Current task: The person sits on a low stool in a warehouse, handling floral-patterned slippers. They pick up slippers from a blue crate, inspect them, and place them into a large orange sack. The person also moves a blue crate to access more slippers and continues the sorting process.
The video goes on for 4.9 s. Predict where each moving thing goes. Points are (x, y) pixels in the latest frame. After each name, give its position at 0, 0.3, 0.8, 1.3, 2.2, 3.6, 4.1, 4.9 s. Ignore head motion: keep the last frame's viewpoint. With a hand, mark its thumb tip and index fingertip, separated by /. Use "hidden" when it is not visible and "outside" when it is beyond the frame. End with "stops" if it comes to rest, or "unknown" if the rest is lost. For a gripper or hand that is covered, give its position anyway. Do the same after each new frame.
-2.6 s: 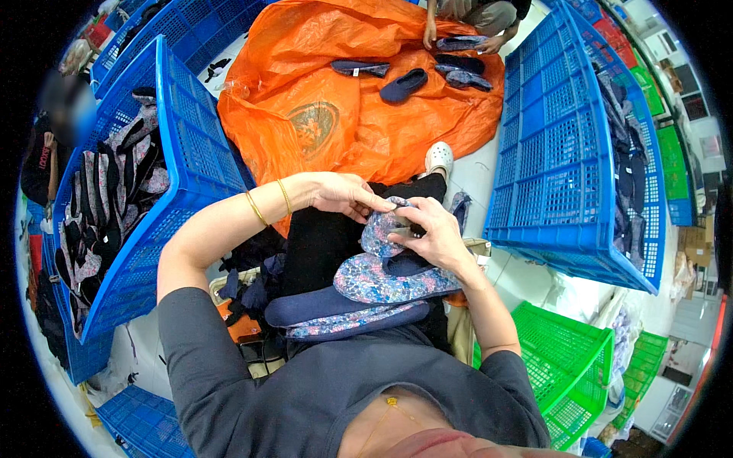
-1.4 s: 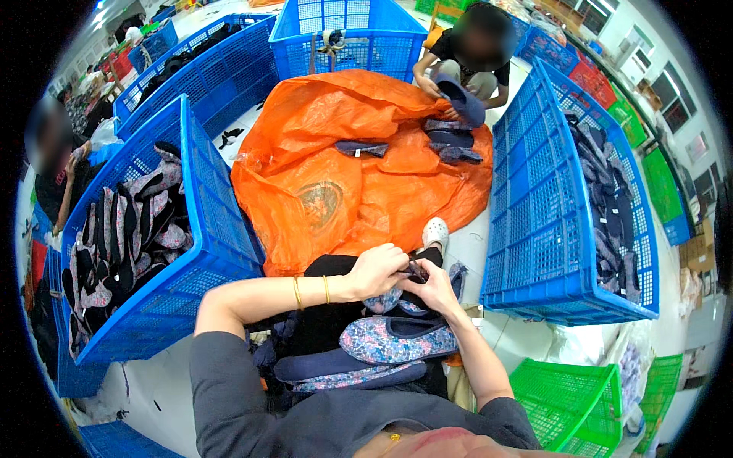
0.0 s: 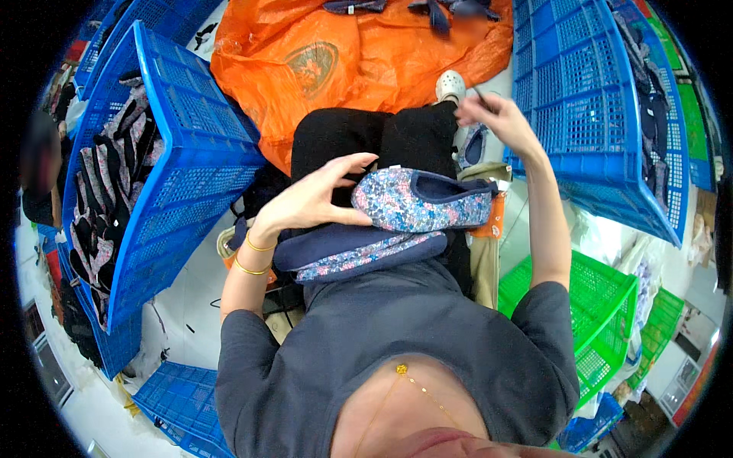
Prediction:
floral slipper with navy sole: (421, 200) (424, 181) (426, 82) (388, 124) (377, 135) (370, 129) (371, 135) (399, 89)
small dark thread snips: (483, 101) (522, 176) (504, 122) (443, 155) (431, 171) (382, 168) (437, 152) (448, 103)
left hand: (366, 221)/(373, 158) (379, 192)/(380, 147) (418, 114)/(416, 80) (394, 144)/(394, 123) (363, 169)/(367, 162) (359, 188)/(357, 180) (344, 159)/(334, 130) (365, 110)/(379, 102)
right hand: (468, 105)/(463, 108) (507, 172)/(499, 166) (459, 117)/(486, 99) (421, 148)/(421, 145) (412, 190)/(423, 160) (386, 176)/(390, 157) (412, 155)/(429, 130) (406, 108)/(420, 86)

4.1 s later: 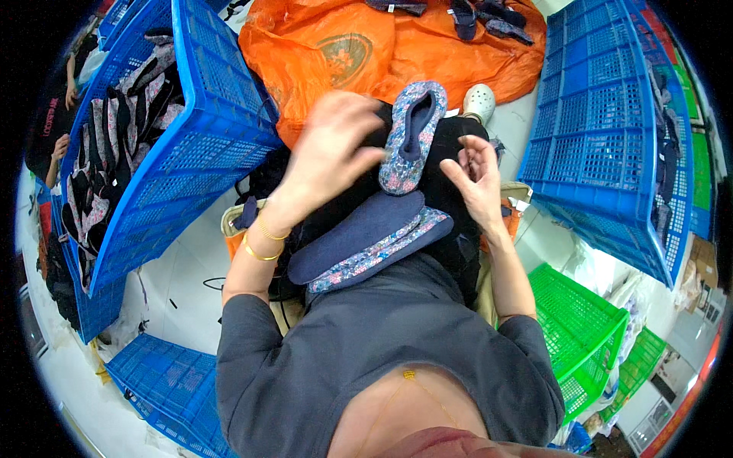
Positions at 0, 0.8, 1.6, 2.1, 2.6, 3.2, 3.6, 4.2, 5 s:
floral slipper with navy sole: (412, 135) (443, 97) (425, 109) (456, 46) outside stops
floral slipper with navy sole: (356, 237) (356, 237) (356, 237) (356, 237) (353, 235) (464, 114) (467, 106) (465, 82) (458, 113)
small dark thread snips: (470, 164) (491, 119) hidden hidden (399, 205) (549, 151) (553, 141) (546, 105) hidden
left hand: (380, 155)/(376, 123) (407, 110)/(419, 104) (412, 113)/(427, 113) (457, 32)/(463, 35) (332, 88)/(337, 80) (369, 91)/(367, 67) (450, 163)/(470, 120) (460, 82)/(461, 62) (442, 103)/(459, 92)
right hand: (445, 162)/(463, 141) (451, 115)/(466, 96) (469, 92)/(467, 86) (504, 111)/(504, 106) (414, 215)/(395, 193) (529, 145)/(526, 143) (528, 125)/(525, 128) (548, 114)/(531, 100) (492, 89)/(498, 89)

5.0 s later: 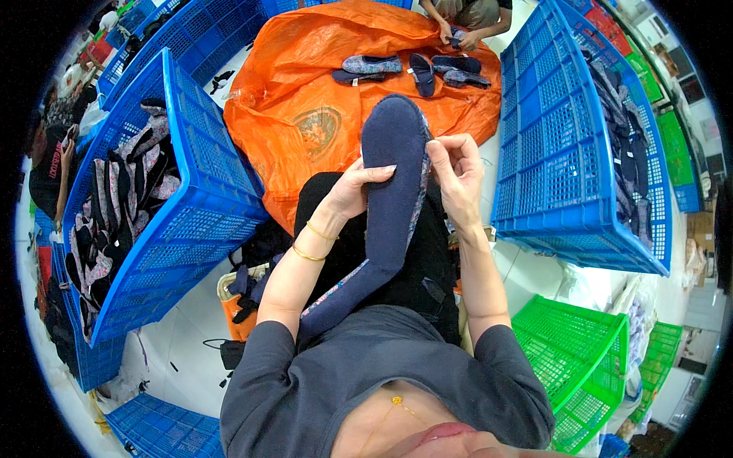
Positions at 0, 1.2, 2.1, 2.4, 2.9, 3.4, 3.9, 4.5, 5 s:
floral slipper with navy sole: (395, 177) (382, 180) (396, 152) (393, 153) (388, 157) (395, 160) (402, 164) (390, 163) (358, 107)
left hand: (392, 169)/(407, 156) (366, 150)/(380, 152) (389, 151)/(400, 152) (387, 156)/(393, 159) (390, 163)/(397, 163) (388, 161)/(403, 155) (417, 182)/(423, 173) (422, 193)/(425, 186) (398, 57)/(389, 33)
right hand: (430, 149)/(436, 147) (426, 187)/(420, 206) (430, 199)/(450, 181) (420, 196)/(441, 178) (414, 195)/(434, 182) (458, 187)/(460, 185) (429, 193)/(450, 189) (444, 189)/(452, 192) (397, 252)/(402, 216)

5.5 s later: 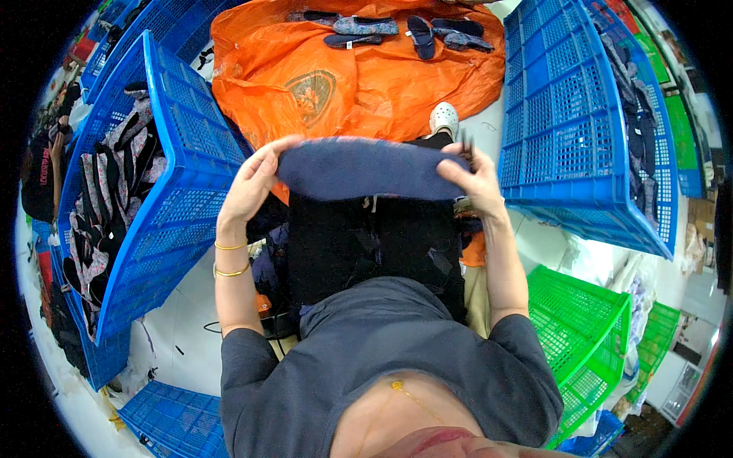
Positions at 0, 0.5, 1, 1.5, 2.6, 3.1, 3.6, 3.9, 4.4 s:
floral slipper with navy sole: (372, 169) (425, 158) (398, 198) (385, 210) (367, 230) (382, 239) (390, 254) (394, 253) (371, 157)
small dark thread snips: (466, 149) (520, 144) (496, 144) (465, 145) (405, 197) (434, 206) (421, 217) hidden hidden
left hand: (282, 154)/(302, 140) (375, 167)/(367, 143) (409, 211)/(422, 168) (367, 182)/(399, 169) (382, 217)/(396, 193) (399, 234)/(414, 203) (412, 250)/(431, 217) (413, 254)/(421, 231) (357, 175)/(350, 155)
right hand: (436, 174)/(437, 163) (518, 143)/(503, 128) (417, 201)/(422, 150) (444, 145)/(439, 156) (400, 211)/(403, 194) (423, 221)/(430, 200) (415, 233)/(426, 206) (431, 208)/(435, 198) (445, 176)/(433, 160)

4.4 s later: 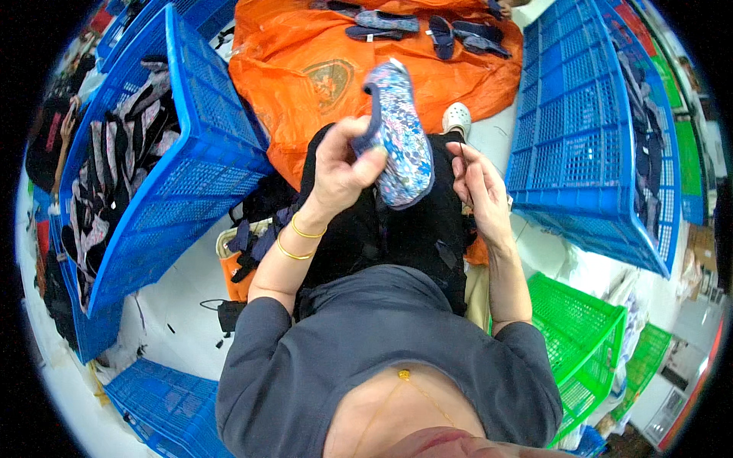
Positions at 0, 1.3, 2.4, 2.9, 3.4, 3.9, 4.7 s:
floral slipper with navy sole: (396, 137) (403, 180) (394, 193) (393, 191) (361, 36) (390, 19) (390, 19)
small dark thread snips: hidden (444, 192) (428, 158) (445, 173) (630, 192) (621, 220) (592, 231)
large blue plastic crate: (590, 140) (590, 140) (590, 140) (590, 140) (590, 140) (590, 140) (602, 163)
left hand: (379, 155)/(375, 136) (371, 216)/(391, 177) (379, 175)/(401, 187) (390, 163)/(408, 166) (360, 12)/(371, 22) (393, 102)/(401, 103) (341, 115)/(348, 111)
right hand: (462, 167)/(450, 152) (441, 175)/(429, 169) (424, 160)/(428, 150) (419, 163)/(438, 144) (619, 177)/(624, 160) (619, 213)/(627, 210) (592, 219)/(604, 217)

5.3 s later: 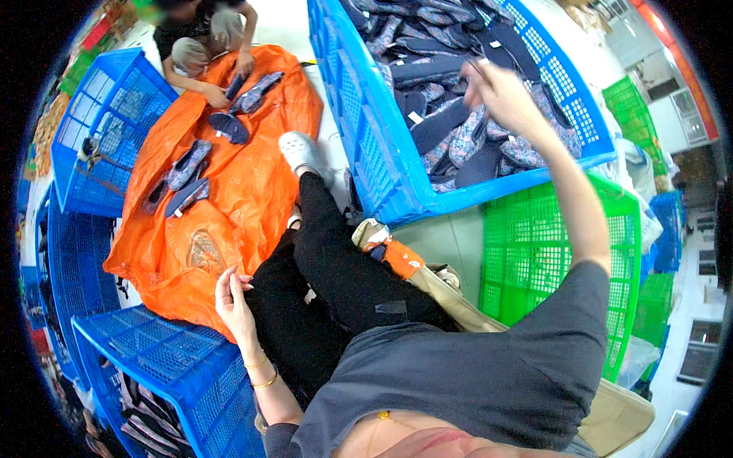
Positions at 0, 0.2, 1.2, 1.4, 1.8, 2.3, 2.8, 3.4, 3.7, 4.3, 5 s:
floral slipper with navy sole: hidden hidden (324, 250) (287, 267) (267, 261) (251, 275) (225, 224) (250, 224) (253, 214) (249, 216) (239, 229)
small dark thread snips: hidden hidden hidden (584, 178) (586, 227) (600, 215) (614, 176) (585, 158) (568, 138) (521, 93) (577, 91)
large blue plastic crate: (447, 103) (447, 103) (447, 103) (462, 123) (467, 139) (467, 139) (467, 139) (465, 136) (428, 64) (475, 90) (502, 86)
green plastic crate: (550, 258) (550, 258) (550, 258) (550, 258) (557, 270) (559, 265) (538, 235) stops
left hand: (234, 277)/(236, 267) (247, 267)/(249, 260) (358, 296)/(337, 260) (293, 292)/(293, 270) (256, 274)/(274, 262) (240, 290)/(257, 280) (221, 243)/(234, 239) (236, 231)/(252, 229) (252, 215)/(268, 209) (240, 225)/(258, 221) (223, 241)/(244, 235)
right hand: (470, 92)/(463, 92) (475, 109)/(467, 102) (438, 231)/(427, 212) (580, 185)/(583, 179) (589, 231)/(593, 231) (600, 219)/(605, 214) (606, 164)/(598, 158) (576, 140)/(563, 139) (594, 121)/(584, 123) (521, 84)/(533, 92) (577, 88)/(574, 77)

